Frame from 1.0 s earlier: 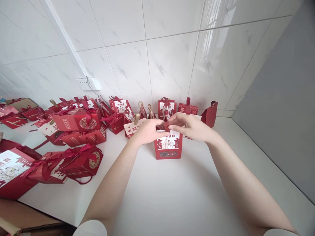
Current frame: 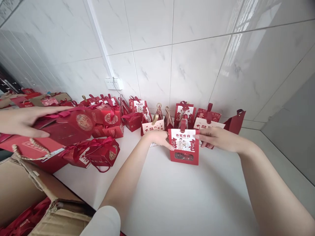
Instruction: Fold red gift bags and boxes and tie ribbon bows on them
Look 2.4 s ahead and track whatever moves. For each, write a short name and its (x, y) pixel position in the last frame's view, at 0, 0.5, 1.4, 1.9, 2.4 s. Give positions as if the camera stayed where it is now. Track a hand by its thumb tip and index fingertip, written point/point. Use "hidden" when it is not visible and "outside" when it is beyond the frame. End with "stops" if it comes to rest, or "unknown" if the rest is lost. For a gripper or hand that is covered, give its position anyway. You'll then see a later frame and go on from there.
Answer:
red tent-shaped gift box with window and loop: (184, 146) (207, 125) (187, 112) (187, 94) (143, 109)
left hand: (173, 151)/(177, 142) (190, 138)/(194, 126) (171, 106)/(186, 119) (172, 105)/(186, 110) (136, 127)/(138, 119)
right hand: (196, 137)/(196, 142) (229, 103)/(216, 109) (203, 120)/(199, 106) (197, 121)/(197, 102) (178, 138)/(177, 128)

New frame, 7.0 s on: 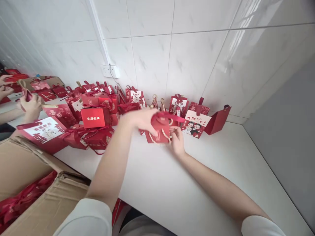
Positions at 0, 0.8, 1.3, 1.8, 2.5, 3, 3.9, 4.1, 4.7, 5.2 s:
red gift box with ribbon bow and gold rope handles: (160, 129) (164, 143) (162, 143) (162, 141) (162, 143) (162, 143) (171, 152) stops
right hand: (172, 131)/(171, 129) (174, 135)/(179, 141) (170, 141)/(168, 142) (172, 157)/(159, 154) (176, 126)/(178, 139) (172, 130)/(176, 138) (186, 143)/(189, 150) (178, 135)/(176, 140) (172, 135)/(170, 142) (171, 134)/(169, 141)

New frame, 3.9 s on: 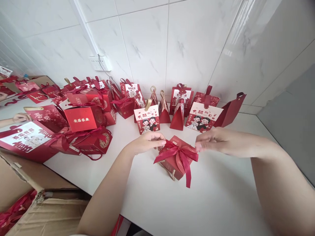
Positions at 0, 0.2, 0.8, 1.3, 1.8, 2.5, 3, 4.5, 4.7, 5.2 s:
red gift box with ribbon bow and gold rope handles: (176, 158) (178, 158) (177, 159) (176, 159) (176, 160) (176, 161) (175, 158) (168, 148) (165, 146) (166, 145)
left hand: (167, 142)/(166, 147) (169, 137)/(167, 144) (170, 141)/(169, 144) (170, 141)/(168, 144) (170, 140)/(167, 145) (170, 141)/(167, 146) (168, 138)/(165, 144) (160, 133)/(154, 140) (159, 129)/(154, 138) (160, 130)/(151, 137)
right hand: (196, 146)/(199, 154) (184, 136)/(181, 142) (176, 136)/(174, 144) (175, 135)/(173, 143) (173, 139)/(168, 147) (177, 146)/(178, 148) (179, 136)/(183, 138) (181, 136)/(184, 144) (182, 135)/(185, 142) (180, 136)/(185, 142)

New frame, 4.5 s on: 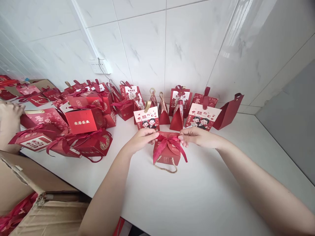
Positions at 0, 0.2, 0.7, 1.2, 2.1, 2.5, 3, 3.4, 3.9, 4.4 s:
red gift box with ribbon bow and gold rope handles: (167, 149) (165, 147) (166, 146) (165, 145) (167, 147) (168, 146) (173, 151) stops
left hand: (160, 134)/(154, 141) (159, 131)/(154, 139) (159, 131)/(151, 139) (159, 129)/(155, 138) (167, 138)/(162, 139) (169, 139)/(161, 137) (168, 140)/(170, 140) (165, 144)/(168, 146) (169, 142)/(169, 138) (167, 145)/(171, 145)
right hand: (180, 137)/(183, 145) (181, 136)/(184, 143) (180, 137)/(184, 143) (178, 135)/(176, 137) (171, 131)/(164, 135) (179, 129)/(174, 130) (178, 130)/(172, 132) (177, 137)/(169, 142) (179, 145)/(178, 139) (182, 141)/(170, 141)

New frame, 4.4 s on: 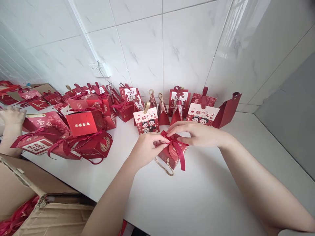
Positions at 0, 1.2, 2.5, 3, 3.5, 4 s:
red gift box with ribbon bow and gold rope handles: (172, 151) hidden (173, 141) (176, 142) (175, 140) (176, 144)
left hand: (167, 144)/(171, 144) (152, 126)/(154, 127) (156, 133)/(158, 132) (168, 130)/(171, 122) (167, 131)/(171, 128) (168, 136)/(163, 123)

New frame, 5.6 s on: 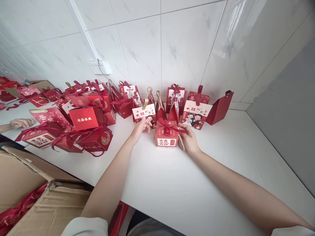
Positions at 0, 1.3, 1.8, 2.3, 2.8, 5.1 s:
red gift box with ribbon bow and gold rope handles: (167, 134) (168, 123) (169, 133) (171, 139) (172, 127) (172, 127)
left hand: (146, 118)/(152, 125) (134, 117)/(130, 120) (136, 119)/(135, 122) (159, 146)/(164, 125) (164, 135)/(166, 123) unknown
right hand: (181, 128)/(179, 124) (209, 114)/(215, 117) (203, 116)/(202, 121) (197, 152)/(193, 145) (181, 138)/(182, 138) (179, 134)/(182, 122)

